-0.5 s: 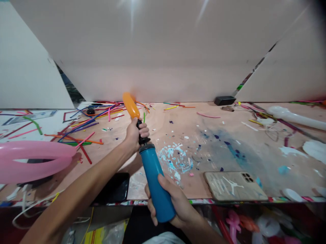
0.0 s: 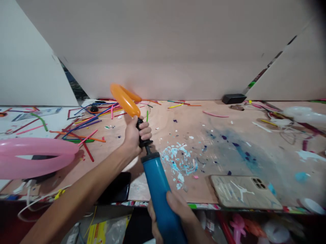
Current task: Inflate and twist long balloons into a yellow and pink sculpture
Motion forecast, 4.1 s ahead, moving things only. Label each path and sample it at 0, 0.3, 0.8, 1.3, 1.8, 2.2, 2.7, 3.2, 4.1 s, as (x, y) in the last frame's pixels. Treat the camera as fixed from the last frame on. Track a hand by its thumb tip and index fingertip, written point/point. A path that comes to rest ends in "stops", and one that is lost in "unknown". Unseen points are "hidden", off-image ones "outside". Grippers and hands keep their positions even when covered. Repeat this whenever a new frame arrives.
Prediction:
blue hand pump: (159, 188) (145, 195) (148, 183) (148, 185) (152, 186) (155, 173) (153, 181) (153, 171) (153, 181)
long orange balloon: (118, 92) (107, 88) (110, 88) (116, 93) (123, 95) (130, 97) (132, 97) (135, 97) (140, 99)
left hand: (138, 115)/(140, 118) (133, 116)/(132, 118) (142, 113)/(139, 115) (141, 114)/(140, 116) (143, 113)/(142, 115) (148, 116)/(148, 118) (149, 121)/(148, 123) (146, 118)/(145, 120) (145, 120)/(143, 124)
right hand: (163, 186)/(144, 186) (155, 205)/(140, 196) (156, 183)/(138, 190) (153, 182)/(140, 191) (160, 183)/(145, 196) (161, 173)/(149, 182) (157, 179)/(145, 181) (158, 170)/(147, 179) (157, 175)/(147, 183)

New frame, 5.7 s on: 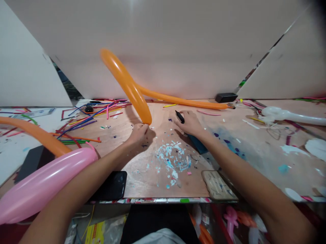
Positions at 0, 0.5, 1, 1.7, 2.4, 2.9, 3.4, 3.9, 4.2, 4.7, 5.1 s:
blue hand pump: (195, 141) (175, 141) stops
long orange balloon: (140, 89) hidden hidden (185, 6) (213, 5) (206, 7) (209, 8) (209, 7) (211, 5) (222, 48) (237, 31)
pink looped balloon: (46, 182) (29, 198) (96, 65) (168, 96) (175, 100) (181, 105) stops
right hand: (175, 121)/(179, 114) (54, 178)/(37, 173) (111, 78)/(111, 78) (159, 97)/(156, 96) (158, 92)/(153, 98) (158, 91)/(154, 97) (158, 92)/(154, 97) (156, 93)/(153, 97) (157, 93)/(154, 98) (168, 86)/(167, 96) (167, 88)/(166, 98)

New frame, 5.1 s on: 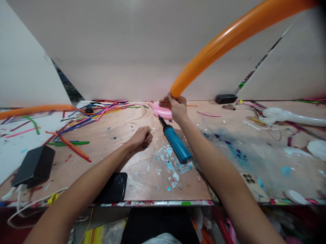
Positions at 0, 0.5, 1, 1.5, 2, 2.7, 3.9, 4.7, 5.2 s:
long orange balloon: (237, 33) (215, 52) (199, 63) (159, 75) (138, 106) (138, 110) (138, 105) (87, 117) hidden
pink looped balloon: (162, 110) (162, 110) (162, 110) (162, 110) (162, 110) (162, 110) (162, 110) (171, 109) (162, 98)
left hand: (152, 129)/(149, 135) (153, 130)/(150, 135) (153, 131)/(150, 135) (151, 125)/(150, 127) (144, 112)/(145, 115) (149, 118)/(146, 120) (150, 109)/(155, 119) (105, 107)/(105, 110) (136, 93)/(139, 93)
right hand: (168, 89)/(166, 99) (164, 92)/(162, 102) (160, 98)/(159, 105) (151, 120)/(152, 125) (145, 128)/(147, 133) (145, 130)/(147, 134) (154, 113)/(156, 120) (173, 106)/(176, 95) (171, 103)/(170, 92)

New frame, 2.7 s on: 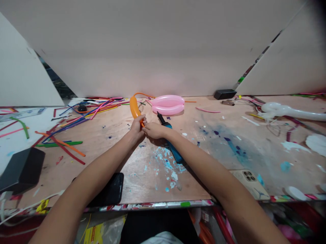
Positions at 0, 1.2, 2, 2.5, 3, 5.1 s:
long orange balloon: (134, 107) (134, 102) (78, 115) hidden hidden hidden
pink looped balloon: (168, 106) (168, 106) (168, 106) (158, 98) (170, 96) (147, 102)
left hand: (146, 115)/(142, 118) (147, 106)/(152, 116) (98, 104)/(98, 108) (131, 89)/(134, 89) (156, 94)/(154, 87) (132, 108)/(130, 111)
right hand: (142, 128)/(144, 132) (151, 110)/(153, 118) (171, 102)/(174, 90) (169, 99)/(167, 88) (180, 96)/(178, 86) unknown

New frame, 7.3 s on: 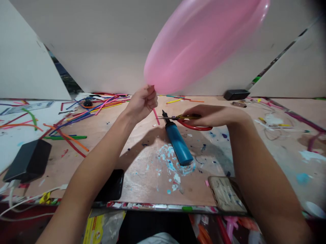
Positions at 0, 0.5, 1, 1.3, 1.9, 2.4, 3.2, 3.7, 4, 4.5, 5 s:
pink looped balloon: (204, 41) (208, 44) (181, 36) (149, 35) (155, 51) (160, 72) (170, 111) (165, 107) (156, 92) (161, 116) (162, 116)
red-handled scissors: (184, 121) (180, 122) (188, 121) (191, 121) (202, 121) stops
left hand: (153, 86)/(150, 91) (155, 87)/(152, 91) (149, 82)/(147, 87) (155, 86)/(155, 87) (161, 96)/(162, 96) (163, 100)/(159, 102) (168, 101)/(170, 102) (169, 108)/(169, 110) (163, 106)/(167, 105) (166, 106)/(168, 105) (168, 111)/(169, 109)

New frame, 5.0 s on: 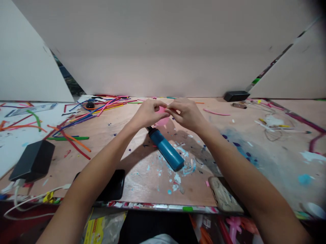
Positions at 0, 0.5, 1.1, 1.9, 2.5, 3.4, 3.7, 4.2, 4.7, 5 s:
pink looped balloon: (162, 117) (169, 118) (170, 117) (168, 96) (169, 116) (174, 106) (176, 119) (172, 127) (163, 158) (169, 142)
left hand: (168, 112)/(169, 111) (168, 115)/(168, 118) (170, 103)/(174, 102) (169, 105)/(165, 107) (163, 102)/(165, 104) (174, 106)/(180, 92) (169, 107)/(174, 98) (169, 105)/(170, 104) (171, 107)/(173, 107) (172, 105)/(176, 106)
right hand: (167, 110)/(167, 114) (169, 109)/(168, 112) (173, 104)/(171, 108) (169, 104)/(169, 109) (170, 97)/(166, 107) (174, 94)/(173, 102) (175, 99)/(176, 106) (170, 106)/(174, 111) (168, 103)/(178, 113) (167, 109)/(175, 116)

